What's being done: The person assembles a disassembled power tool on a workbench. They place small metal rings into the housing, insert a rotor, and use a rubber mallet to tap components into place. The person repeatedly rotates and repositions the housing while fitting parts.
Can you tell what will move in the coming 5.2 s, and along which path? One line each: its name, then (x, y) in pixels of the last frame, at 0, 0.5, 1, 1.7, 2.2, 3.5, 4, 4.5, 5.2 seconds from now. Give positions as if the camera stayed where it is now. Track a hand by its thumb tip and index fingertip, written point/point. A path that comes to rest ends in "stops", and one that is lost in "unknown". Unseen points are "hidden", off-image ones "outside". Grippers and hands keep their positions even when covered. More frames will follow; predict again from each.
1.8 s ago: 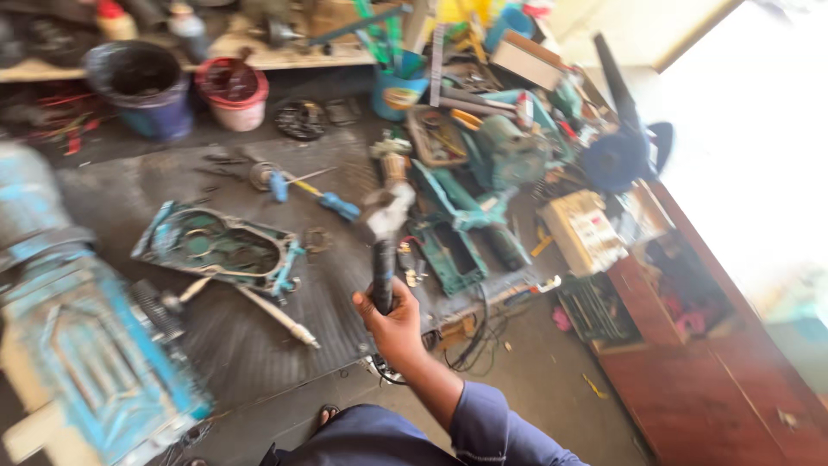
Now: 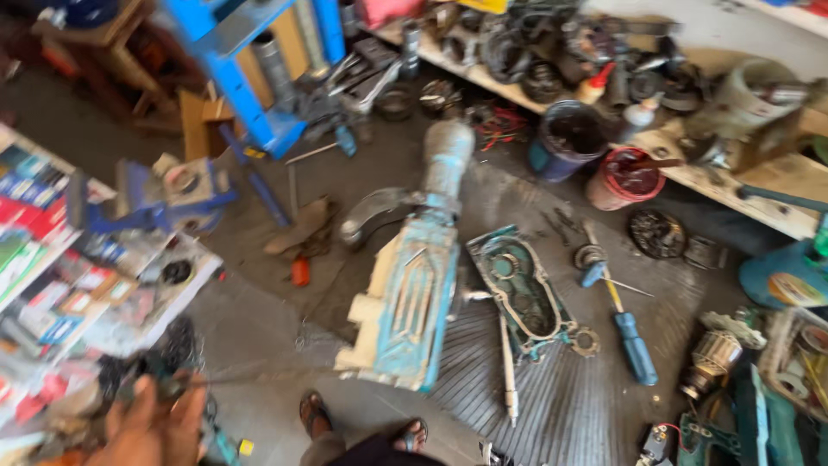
red-tipped mallet: hidden hidden (427, 385) (289, 348) (271, 371) (209, 350) (224, 349) (234, 379) (251, 388)
long green-handled screwdriver: (239, 379) (236, 337) (312, 342) (331, 367) (328, 374) (336, 354) (344, 362) (320, 377) (341, 372)
left hand: (147, 365)/(154, 360) (175, 333)/(155, 336) (276, 317)/(293, 325) (266, 393)/(274, 376) (254, 412)/(269, 394) (201, 396)/(228, 400) (213, 397)/(241, 393) (219, 421)/(237, 427) (219, 415)/(230, 425)

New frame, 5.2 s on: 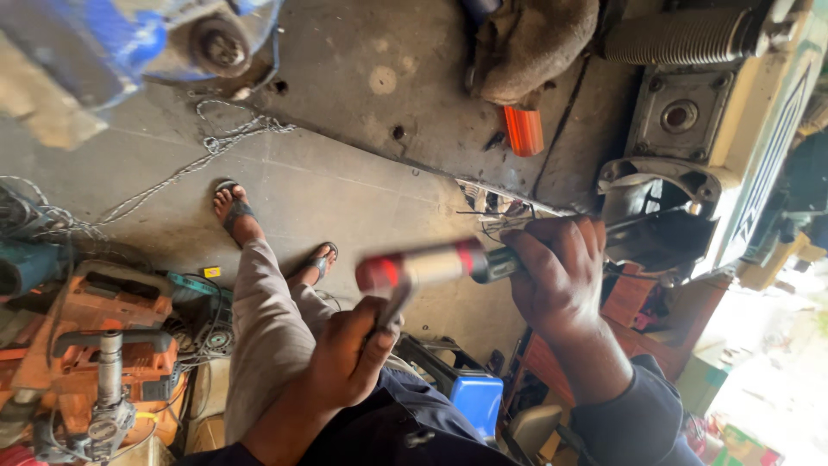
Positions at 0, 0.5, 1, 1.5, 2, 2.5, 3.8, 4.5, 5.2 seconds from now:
red-tipped mallet: (405, 285) (378, 312) (315, 330) (317, 208) outside outside outside stops
long green-handled screwdriver: (576, 237) (590, 232) (531, 280) (456, 272) (445, 16) outside stops
blue-grey demolition hammer housing: (724, 84) (724, 84) (724, 84) (724, 84) (724, 84) (724, 84) (767, 72) (777, 84) (809, 84)
left hand: (384, 334)/(389, 330) (380, 342)/(389, 329) (338, 356)/(344, 342) (345, 300)/(367, 246) (439, 107)/(429, 27) (509, 37)/outside (586, 255)/(615, 202) (617, 256)/(652, 210) (674, 253)/(683, 219)
right hand: (521, 256)/(509, 230) (538, 250)/(524, 226) (462, 324)/(456, 320) (512, 401)/(505, 442) (661, 338)/(678, 324) (674, 254)/(697, 215) (673, 255)/(701, 214) (664, 267)/(686, 224) (653, 279)/(671, 243)

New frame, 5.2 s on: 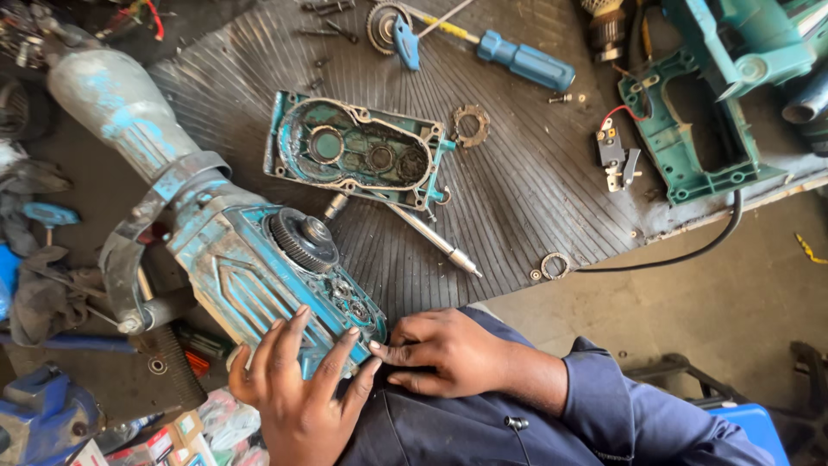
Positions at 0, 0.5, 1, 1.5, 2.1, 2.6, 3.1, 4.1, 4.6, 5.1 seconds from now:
blue-grey demolition hammer housing: (239, 246) (234, 246) (240, 249) (205, 262) (235, 211) (229, 222) (233, 223) (232, 225) (238, 224) (251, 233)
left hand: (373, 361)/(351, 332) (379, 377)/(356, 323) (377, 363)/(354, 333) (327, 399)/(321, 368) (283, 419)/(289, 381) (337, 375)/(310, 294) (347, 373)/(326, 296) (308, 403)/(320, 333) (306, 405)/(313, 309) (335, 430)/(306, 336)
right hand: (398, 382)/(372, 350) (391, 345)/(387, 307) (370, 368)/(363, 348) (313, 376)/(343, 333) (352, 336)/(400, 258) (377, 349)/(394, 253) (380, 349)/(391, 251) (405, 347)/(423, 248) (403, 345)/(417, 249) (406, 353)/(422, 260)

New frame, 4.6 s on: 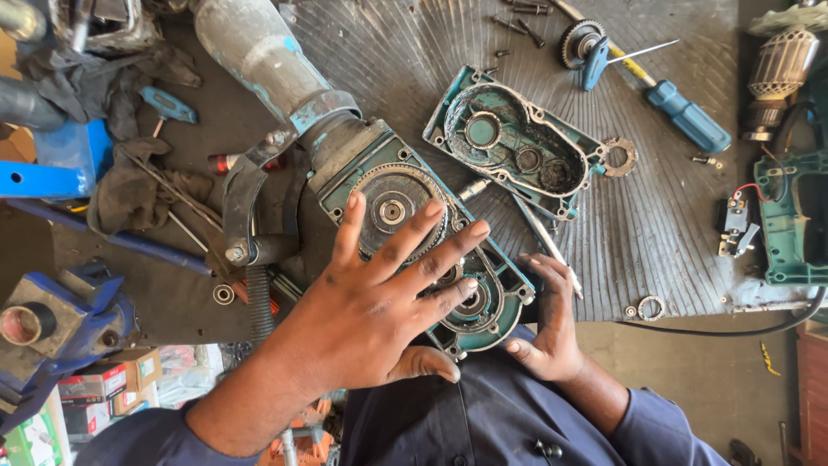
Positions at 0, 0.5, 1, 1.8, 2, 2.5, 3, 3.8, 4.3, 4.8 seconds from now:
blue-grey demolition hammer housing: (369, 181) (371, 192) (367, 198) (365, 200) (367, 201) (374, 208) (382, 215) (400, 185) (371, 174) (371, 174)
dirty brown rag: (133, 190) (133, 190) (133, 190) (133, 190) (133, 190) (133, 190) (133, 190) (133, 190) (131, 178) (110, 252)
left hand: (462, 379)/(462, 286) (496, 411)/(446, 311) (445, 370)/(464, 326) (473, 340)/(453, 295) (451, 324)/(448, 308) (454, 383)/(460, 329) (452, 405)/(449, 337) (326, 396)/(303, 342) (165, 203)/(123, 169) (87, 290)/(117, 273)
right hand: (503, 345)/(532, 258) (494, 355)/(531, 270) (498, 352)/(535, 274) (505, 362)/(539, 275) (507, 364)/(539, 276) (504, 372)/(542, 282) (502, 344)/(539, 282) (492, 330)/(549, 258) (578, 330)/(644, 261) (313, 442)/(312, 326)

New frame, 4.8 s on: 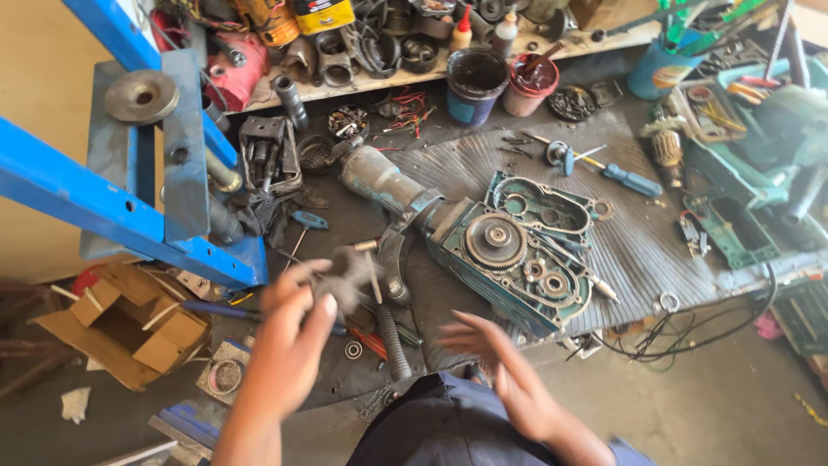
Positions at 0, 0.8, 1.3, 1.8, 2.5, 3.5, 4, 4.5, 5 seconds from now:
dirty brown rag: (344, 281) (399, 337) (413, 316) (433, 354) (303, 325) (309, 302) stops
motor rotor with white fan: (668, 145) (668, 145) (668, 145) (668, 145) (668, 145) (670, 127) (574, 246) (576, 256) (560, 262)
left hand: (330, 307)/(336, 302) (408, 374)/(411, 359) (413, 359)/(421, 321) (377, 390)/(393, 335) (289, 285)/(256, 275) (414, 334)/(399, 299) (573, 215)/(518, 168) (577, 266)/(514, 201) (566, 269)/(530, 226)
right hand: (496, 373)/(462, 318) (444, 292)/(410, 301) (482, 279)/(413, 268) (527, 335)/(428, 320) (624, 286)/(642, 268) (647, 142)/(674, 123) (573, 252)/(596, 235) (550, 345)/(567, 252) (530, 346)/(562, 258)

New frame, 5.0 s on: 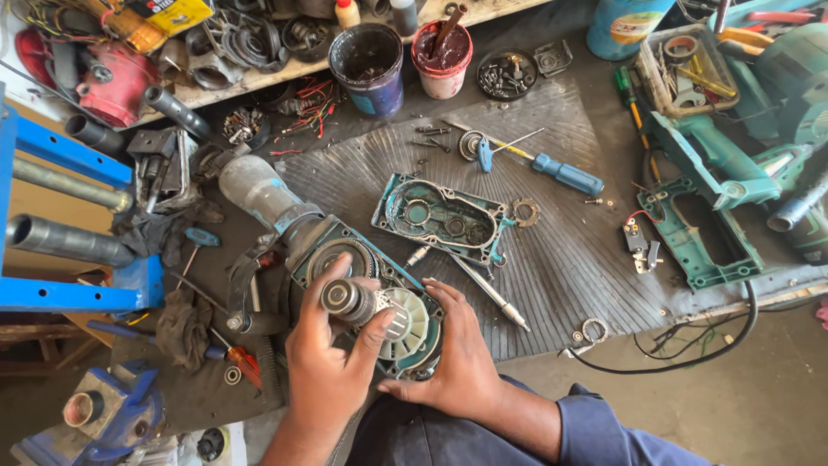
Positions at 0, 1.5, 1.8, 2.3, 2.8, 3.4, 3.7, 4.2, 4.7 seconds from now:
motor rotor with white fan: (375, 312) (384, 320) (385, 325) (384, 335) (392, 334) (389, 338) (395, 329) stops
left hand: (389, 317)/(346, 265) (403, 329)/(351, 254) (411, 334)/(421, 279) (414, 344)/(423, 309) (420, 336)/(430, 294) (424, 332)/(438, 282) (424, 335)/(448, 272) (418, 344)/(442, 288) (426, 345)/(450, 288)
right hand: (386, 390)/(433, 287) (391, 381)/(435, 289) (387, 387)/(439, 291) (384, 381)/(443, 307) (389, 377)/(448, 311) (393, 377)/(449, 309) (390, 381)/(453, 313) (392, 380)/(462, 324) (396, 379)/(464, 320)

